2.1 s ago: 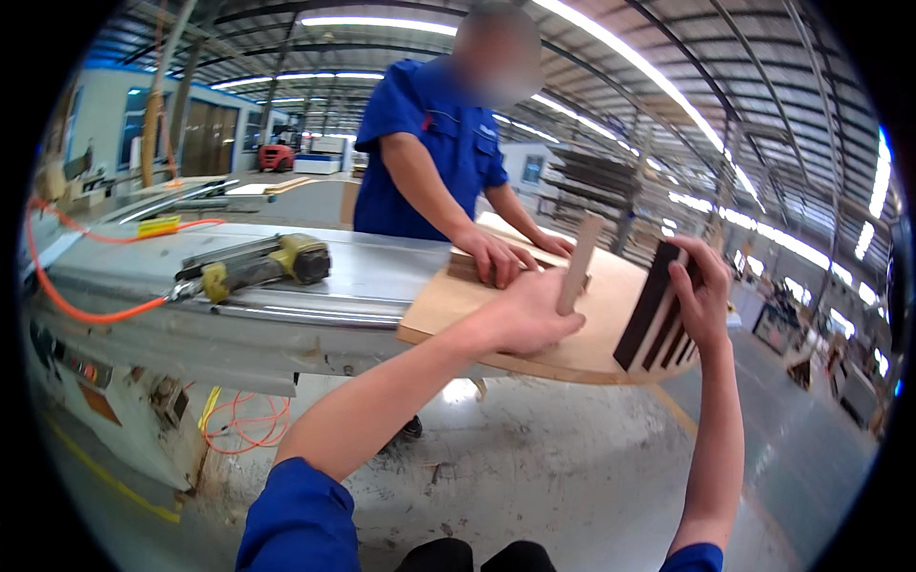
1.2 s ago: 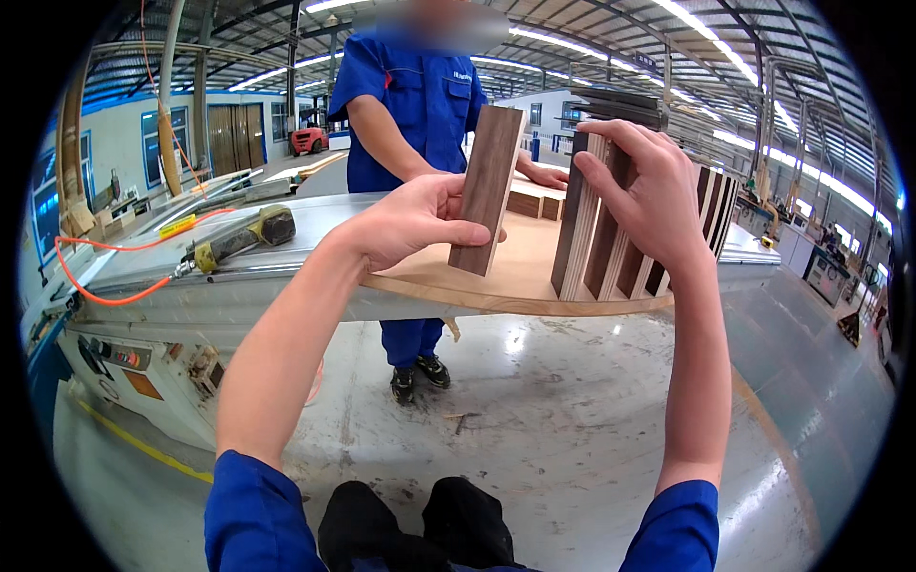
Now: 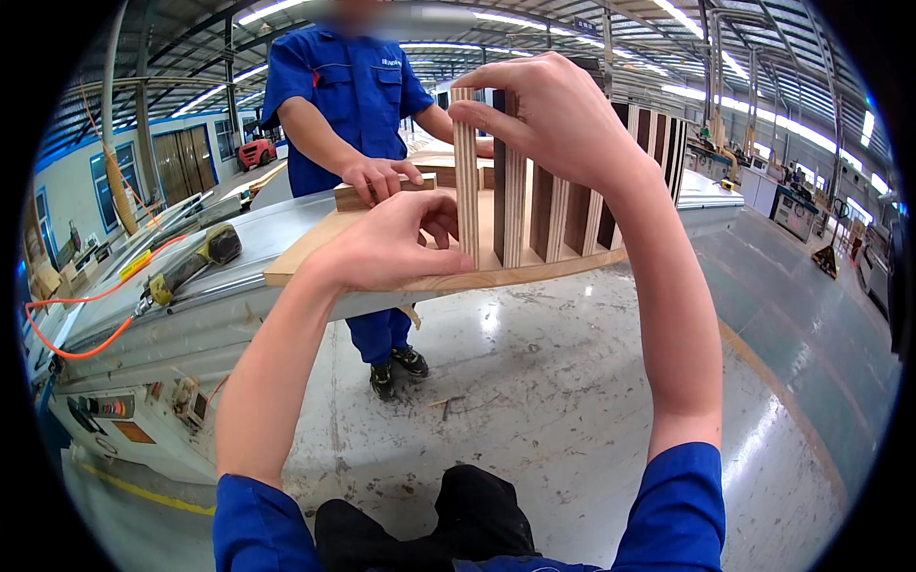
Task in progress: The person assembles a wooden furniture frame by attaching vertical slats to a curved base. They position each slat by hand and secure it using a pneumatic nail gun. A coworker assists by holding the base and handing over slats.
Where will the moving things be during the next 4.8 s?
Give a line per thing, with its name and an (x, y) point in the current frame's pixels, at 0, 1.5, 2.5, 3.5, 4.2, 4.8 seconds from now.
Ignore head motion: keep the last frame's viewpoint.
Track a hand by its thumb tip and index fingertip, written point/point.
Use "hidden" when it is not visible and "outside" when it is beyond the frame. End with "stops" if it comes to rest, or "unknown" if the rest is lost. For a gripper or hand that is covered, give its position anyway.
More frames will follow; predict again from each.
left hand: (473, 265)/(469, 226) (469, 272)/(454, 243) (471, 278)/(459, 232) (472, 269)/(462, 230) (462, 282)/(457, 226) (462, 273)/(453, 237)
right hand: (458, 114)/(470, 92) (455, 115)/(467, 91) (441, 159)/(451, 134) stops

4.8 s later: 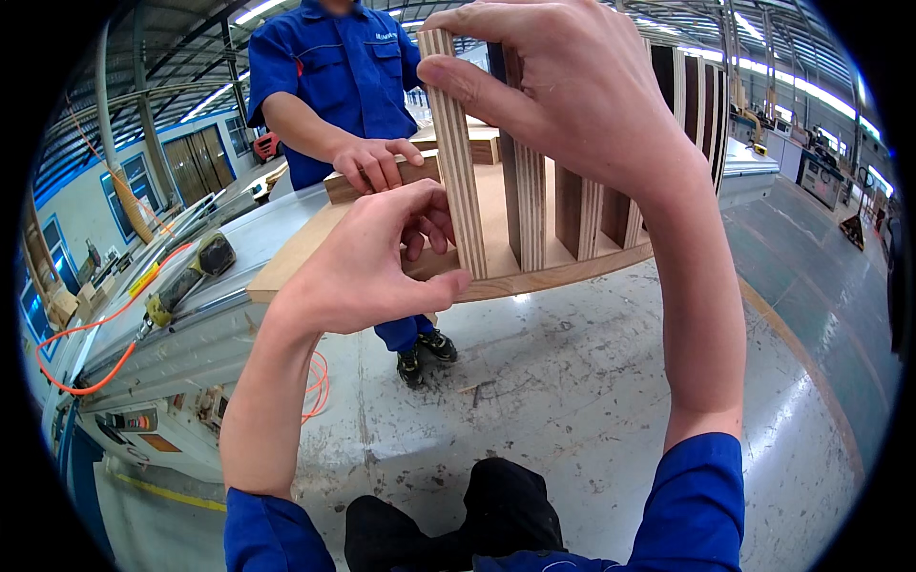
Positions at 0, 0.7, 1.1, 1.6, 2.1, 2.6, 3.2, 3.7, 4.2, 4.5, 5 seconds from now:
plywood slat: (454, 157) (455, 155) (455, 155) (457, 156) (461, 156) (474, 152) (452, 162) (457, 162) (457, 179) (457, 196) (447, 203)
yellow-green pneumatic nail gun: (190, 276) (190, 276) (190, 276) (190, 276) (190, 276) (190, 276) (198, 268) (188, 433) (479, 413) (502, 411) (507, 408)
left hand: (467, 279)/(457, 230) (468, 279)/(461, 234) (474, 272)/(468, 208) (480, 285)/(469, 213) (477, 284)/(465, 228) (473, 276)/(466, 214) (195, 292)/(192, 258) (174, 440)/(173, 436) (444, 389)/(469, 373) (468, 375)/(493, 370) (480, 378)/(491, 418)
right hand: (407, 137)/(433, 95) (413, 135)/(434, 97) (412, 138)/(432, 103) (431, 79)/(453, 32) (431, 76)/(447, 31) (451, 63)/(464, 23) (402, 145)/(427, 102) (408, 140)/(433, 104) (417, 133)/(445, 110) (414, 121)/(447, 123) (412, 127)/(451, 129)

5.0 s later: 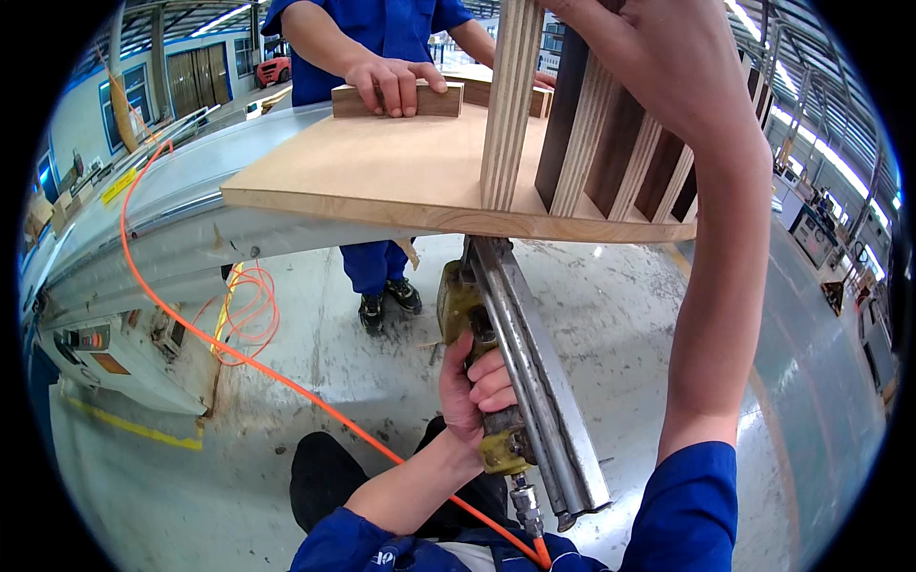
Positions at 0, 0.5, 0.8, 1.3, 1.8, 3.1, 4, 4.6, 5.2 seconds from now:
plywood slat: (510, 103) (517, 102) (517, 89) (522, 65) (521, 66) (513, 67) stops
yellow-green pneumatic nail gun: (505, 365) (510, 368) (507, 370) (509, 373) (512, 370) (507, 376) (503, 392) (108, 323) (168, 166)
left hand: (464, 330)/(467, 376) (468, 328)/(479, 360) (467, 331)/(476, 366) (470, 332)/(470, 386) (473, 331)/(470, 388) (467, 337)/(472, 378) (458, 348)/(484, 352) (130, 329)/(143, 345) (170, 179)/(171, 149)
right hand: (508, 4)/(533, 33) (496, 3)/(529, 23) (505, 20)/(530, 22) (499, 24)/(546, 19) (496, 28)/(538, 22) (496, 29)/(536, 21) (501, 23)/outside (516, 117)/outside (501, 191)/(525, 71)

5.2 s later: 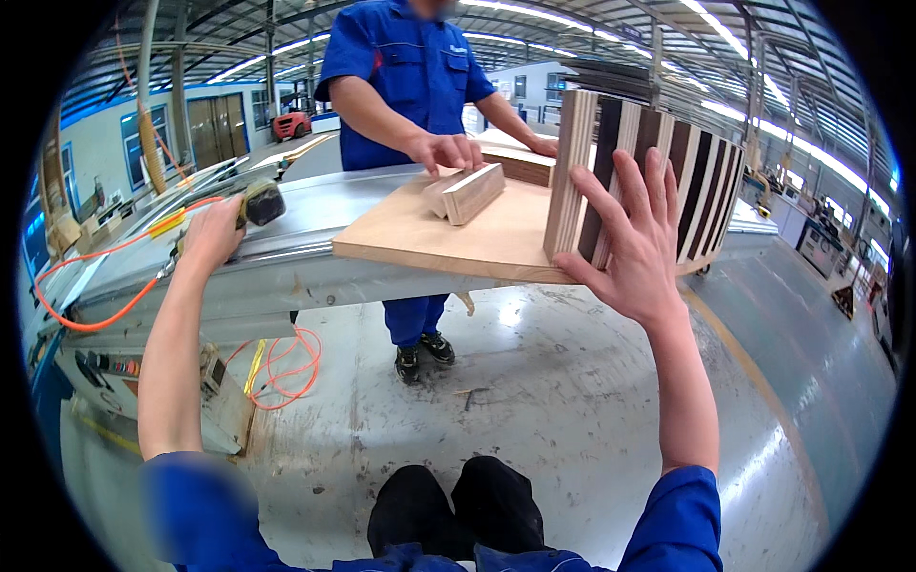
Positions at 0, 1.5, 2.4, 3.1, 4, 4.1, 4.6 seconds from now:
plywood slat: (455, 189) (412, 212) (507, 166) (349, 112) (381, 142) stops
left hand: (235, 230)/(235, 201) (377, 241)/(371, 210) (530, 247)/(522, 198) (403, 139)/(403, 143) (425, 188)/(411, 181) (426, 188)/(411, 181) (431, 206)/(424, 185)
right hand: (551, 254)/(567, 172) (580, 239)/(578, 189) (710, 185)/(690, 224) (491, 295)/(472, 241) (548, 311)/(547, 263) (564, 309)/(579, 258) (573, 279)/(563, 239)

